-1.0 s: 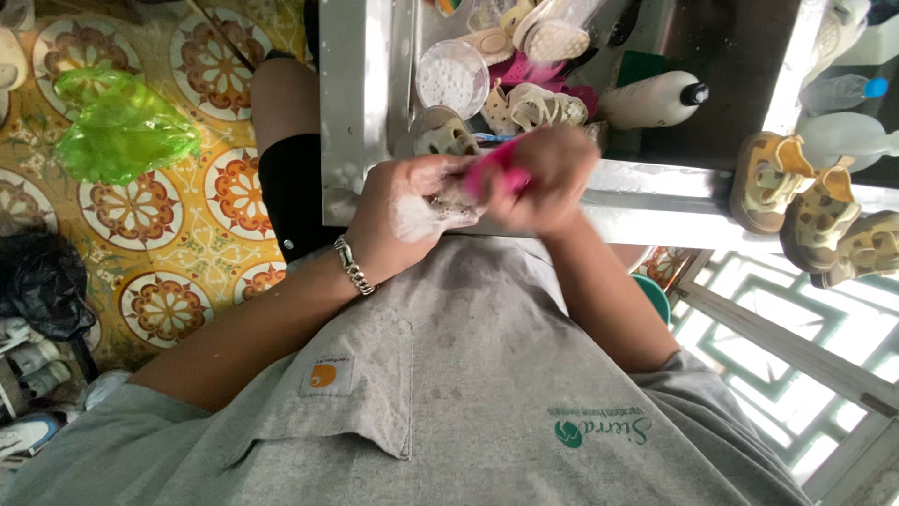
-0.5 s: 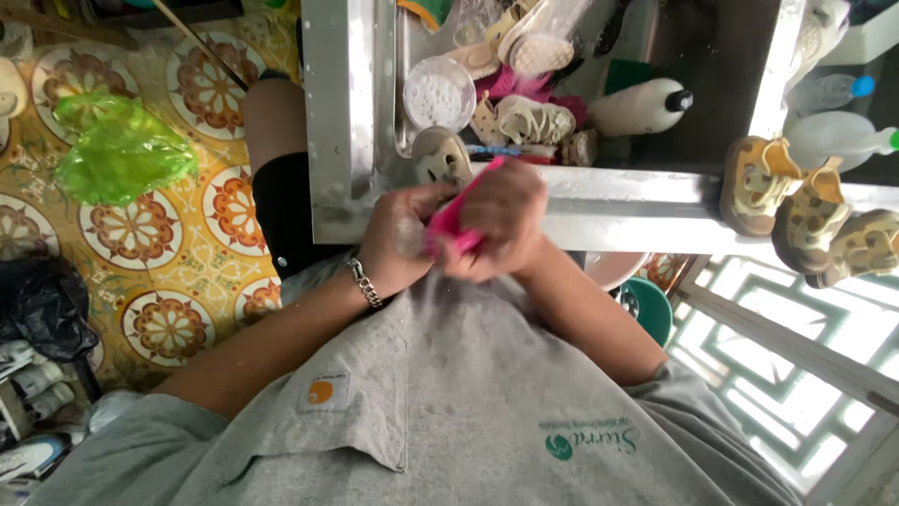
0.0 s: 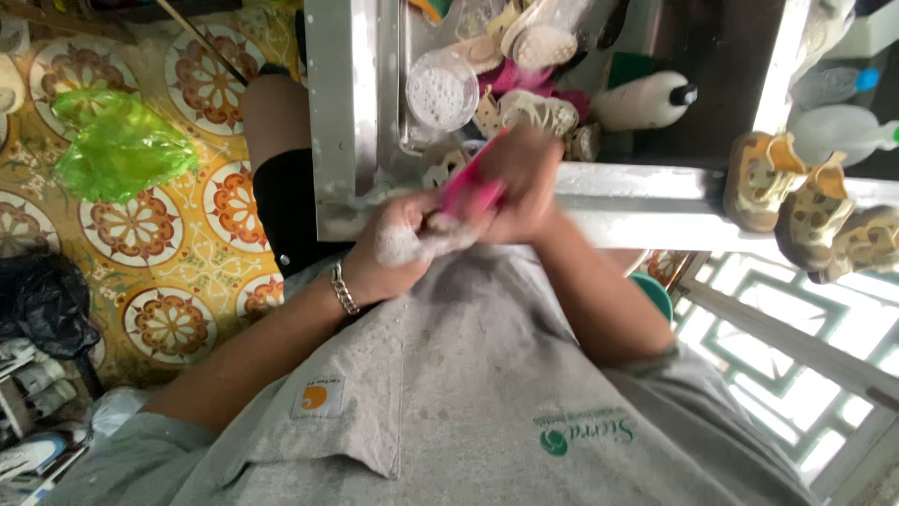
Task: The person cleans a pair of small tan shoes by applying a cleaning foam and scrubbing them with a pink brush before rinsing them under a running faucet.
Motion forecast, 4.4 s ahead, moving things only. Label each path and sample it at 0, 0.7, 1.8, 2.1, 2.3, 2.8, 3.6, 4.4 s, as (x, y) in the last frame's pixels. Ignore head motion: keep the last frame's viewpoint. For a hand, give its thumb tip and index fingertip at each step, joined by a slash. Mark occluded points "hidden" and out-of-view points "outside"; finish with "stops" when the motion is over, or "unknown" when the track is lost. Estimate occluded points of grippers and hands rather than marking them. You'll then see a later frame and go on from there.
small tan shoe: (445, 176) (430, 201) (563, 6) outside outside outside outside outside
pink scrub brush: (473, 183) (457, 183) (600, 76) stops
left hand: (469, 229)/(475, 188) (447, 241)/(451, 217) (543, 57)/outside (570, 17)/outside outside (578, 9)/outside outside outside
right hand: (462, 191)/(485, 192) (444, 197)/(471, 204) outside outside outside outside outside outside

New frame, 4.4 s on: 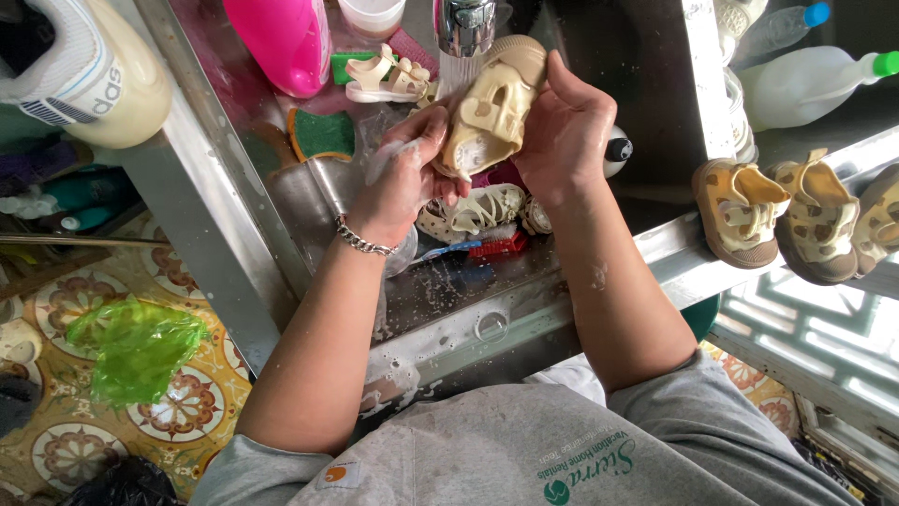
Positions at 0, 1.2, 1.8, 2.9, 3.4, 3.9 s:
small tan shoe: (490, 110) (481, 98) (472, 93) (398, 77) (336, 65) (362, 149)
left hand: (445, 118)/(472, 112) (432, 101)/(462, 124) (425, 106)/(455, 116) (378, 136)/(344, 38) (333, 84)/(274, 23) (332, 84)/(358, 58)
right hand: (555, 58)/(506, 64) (539, 50)/(514, 78) (528, 51)/(499, 74) (445, 20)/(426, 17) outside unknown

